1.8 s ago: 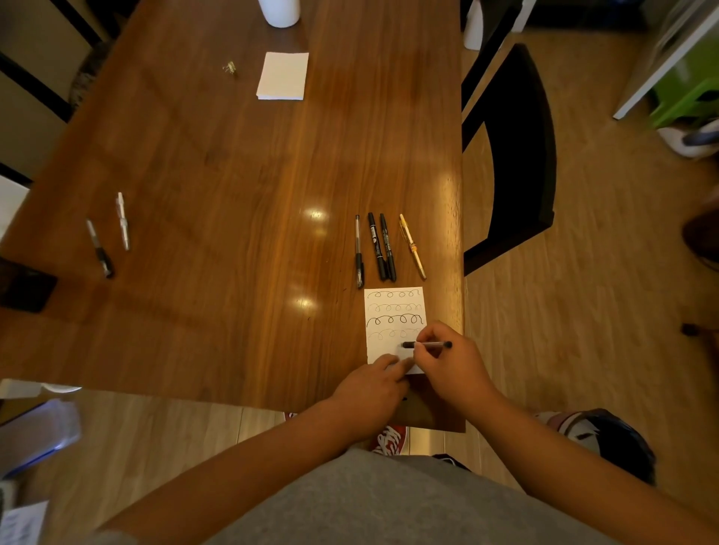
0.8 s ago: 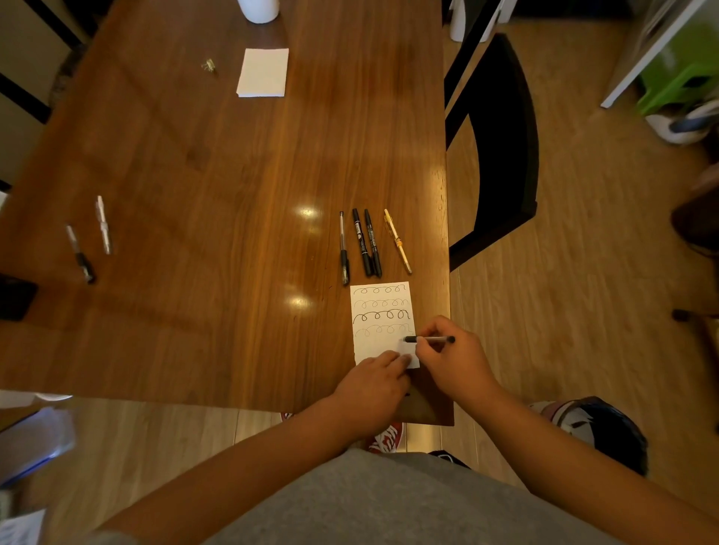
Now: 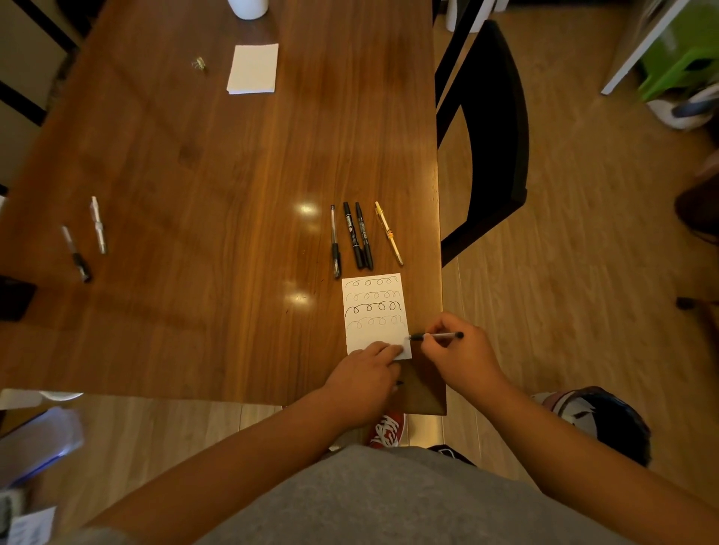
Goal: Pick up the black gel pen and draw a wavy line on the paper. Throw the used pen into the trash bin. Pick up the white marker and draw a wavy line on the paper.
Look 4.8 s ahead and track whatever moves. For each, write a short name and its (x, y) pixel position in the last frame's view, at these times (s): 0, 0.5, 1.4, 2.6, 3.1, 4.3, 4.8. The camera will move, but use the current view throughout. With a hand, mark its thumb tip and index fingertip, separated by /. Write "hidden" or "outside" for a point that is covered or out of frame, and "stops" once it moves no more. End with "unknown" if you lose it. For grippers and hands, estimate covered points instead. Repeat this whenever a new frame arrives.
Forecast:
black gel pen: (435, 336) (457, 358) (586, 496) (588, 452) (568, 414) hidden hidden
left hand: (399, 380)/(400, 360) (400, 377)/(396, 374) (536, 489)/(532, 505) (504, 440)/(501, 443) (496, 414)/(494, 418) (271, 404)/(269, 395) (141, 331)/(118, 291)
right hand: (423, 335)/(425, 339) (446, 360)/(442, 364) (578, 481)/(569, 488) (582, 445)/(581, 448) (584, 434)/(581, 437) (362, 378)/(365, 389) (147, 282)/(160, 282)

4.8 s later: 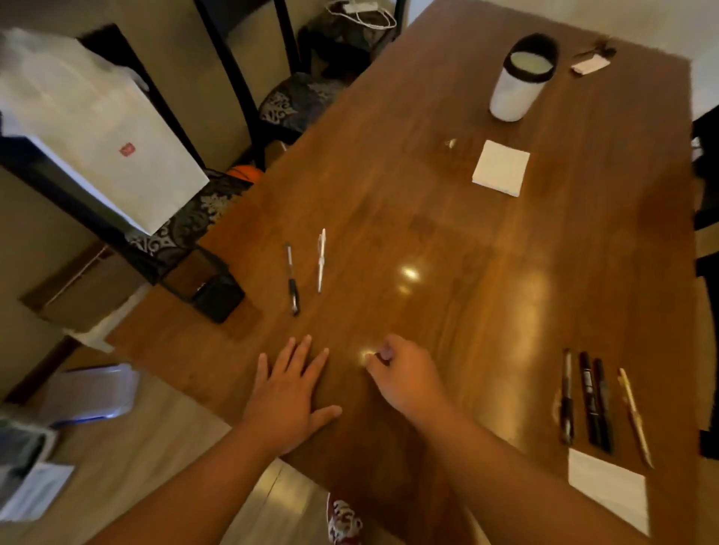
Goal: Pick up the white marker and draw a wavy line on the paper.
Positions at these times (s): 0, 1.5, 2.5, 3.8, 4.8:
white marker pen: (321, 260) (455, 385) outside outside outside
left hand: (342, 404)/(327, 343) (385, 435)/(377, 391) outside outside outside
right hand: (367, 353)/(380, 359) (449, 392)/(448, 402) outside outside outside

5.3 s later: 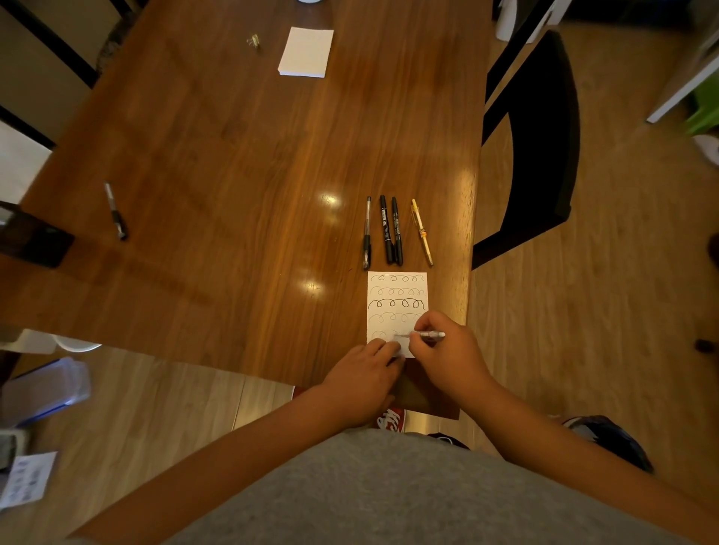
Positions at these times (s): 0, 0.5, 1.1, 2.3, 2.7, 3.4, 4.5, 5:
white marker pen: (422, 334) (436, 332) (439, 332) (456, 340) (475, 344) (469, 292) (440, 240) (438, 241)
left hand: (397, 391)/(405, 351) (403, 393)/(412, 353) (408, 390)/(422, 352) (416, 388)/(425, 349) (417, 388)/(425, 351) (412, 322)/(418, 291) (406, 309)/(415, 285) (342, 330)/(342, 321)
right hand: (409, 334)/(413, 334) (424, 332)/(430, 335) (425, 330)/(431, 332) (445, 337)/(449, 342) (482, 325)/(471, 338) (480, 241)/(463, 265) (434, 224)/(439, 221) (417, 314)/(419, 317)

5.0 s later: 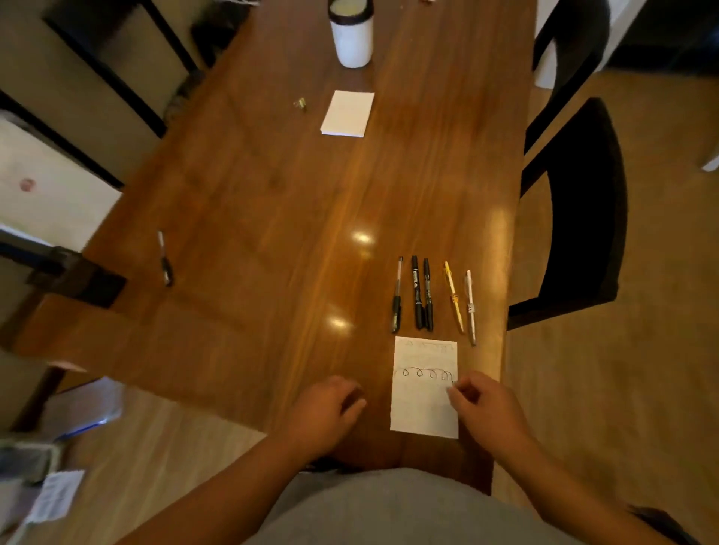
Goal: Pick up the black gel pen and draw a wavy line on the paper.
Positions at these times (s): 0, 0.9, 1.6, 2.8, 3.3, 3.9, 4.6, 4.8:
black gel pen: (165, 258) (165, 258) (161, 249) (313, 373) (429, 416) (470, 425) (554, 407) (485, 419)
left hand: (366, 399)/(366, 388) (155, 345)/(163, 306) (146, 346)/(157, 306) (266, 371)/(281, 359) (399, 425)/(397, 421) (421, 429)/(423, 451) (366, 436)/(358, 442) (379, 448)/(371, 444)
right hand: (445, 388)/(447, 392) (201, 322)/(203, 327) (153, 256)/(168, 255) (303, 363)/(297, 372) (420, 397)/(412, 411) (448, 416)/(455, 431) (522, 404)/(524, 415) (467, 413)/(462, 418)

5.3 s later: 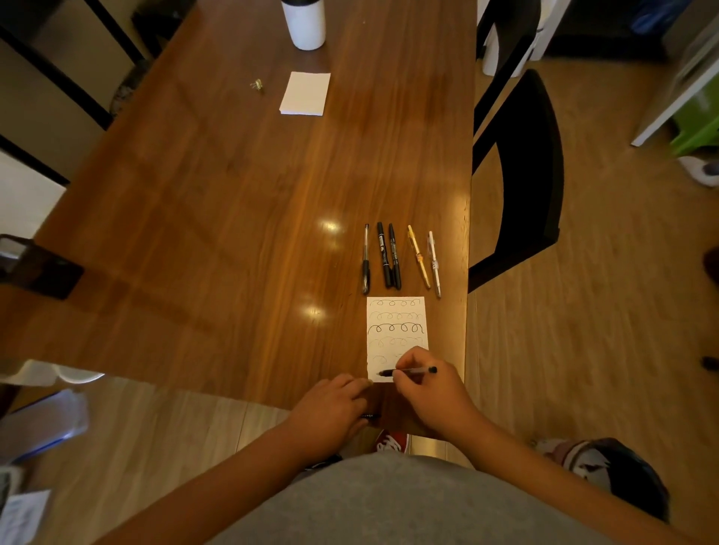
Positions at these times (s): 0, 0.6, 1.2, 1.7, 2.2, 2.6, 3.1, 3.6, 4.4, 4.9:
black gel pen: (408, 371) (405, 370) (416, 377) (424, 369) (432, 378) (432, 372) (448, 378) (447, 374) (475, 377) (487, 365)
left hand: (370, 417)/(372, 399) (372, 416)/(371, 402) (378, 410)/(379, 393) (385, 409)/(382, 393) (394, 407)/(389, 393) (400, 403)/(394, 390) (406, 401)/(402, 384) (409, 396)/(404, 380) (410, 396)/(404, 383) (409, 373)/(414, 370)
right hand: (395, 368)/(395, 371) (394, 367)/(394, 370) (404, 373)/(404, 376) (410, 367)/(412, 369) (418, 376)/(419, 377) (420, 370)/(421, 371) (434, 374)/(436, 378) (432, 370)/(433, 374) (460, 371)/(461, 376) (478, 360)/(471, 365)

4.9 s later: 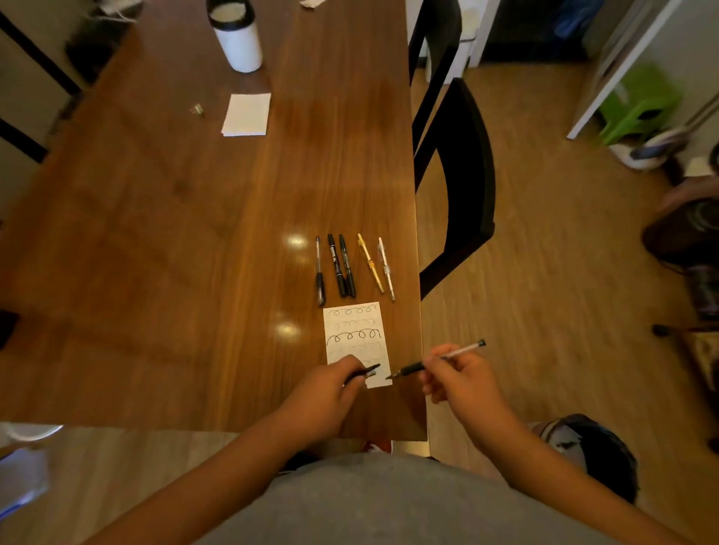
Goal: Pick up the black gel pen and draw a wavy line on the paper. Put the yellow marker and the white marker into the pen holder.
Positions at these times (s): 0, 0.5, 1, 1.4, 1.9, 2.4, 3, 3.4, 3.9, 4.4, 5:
white marker pen: (386, 267) (386, 267) (386, 267) (386, 267) (386, 267) (386, 267) (387, 258) (394, 270) (376, 285) (226, 438) outside
black gel pen: (436, 360) (408, 333) (356, 309) (317, 296) (295, 276) (298, 274) (297, 273) (297, 273) (297, 273) (297, 273) hidden
yellow marker pen: (371, 263) (371, 263) (371, 263) (371, 263) (371, 263) (371, 263) (371, 263) (371, 260) (350, 268) (152, 522) outside
left hand: (365, 378)/(370, 374) (346, 361)/(353, 363) (313, 335)/(320, 348) (285, 325)/(295, 331) (242, 340)/(243, 299) (243, 344)/(246, 308) (368, 257)/(359, 262) (374, 252)/(364, 259) (347, 278)/(349, 273) (152, 542)/(163, 523) outside
right hand: (427, 356)/(420, 362) (398, 331)/(390, 336) (350, 304)/(342, 311) (307, 292)/(302, 307) (282, 270)/(294, 281) (286, 264)/(303, 276) (386, 262)/(395, 267) (387, 257)/(394, 257) (377, 293)/(377, 289) (231, 443)/(232, 452) outside

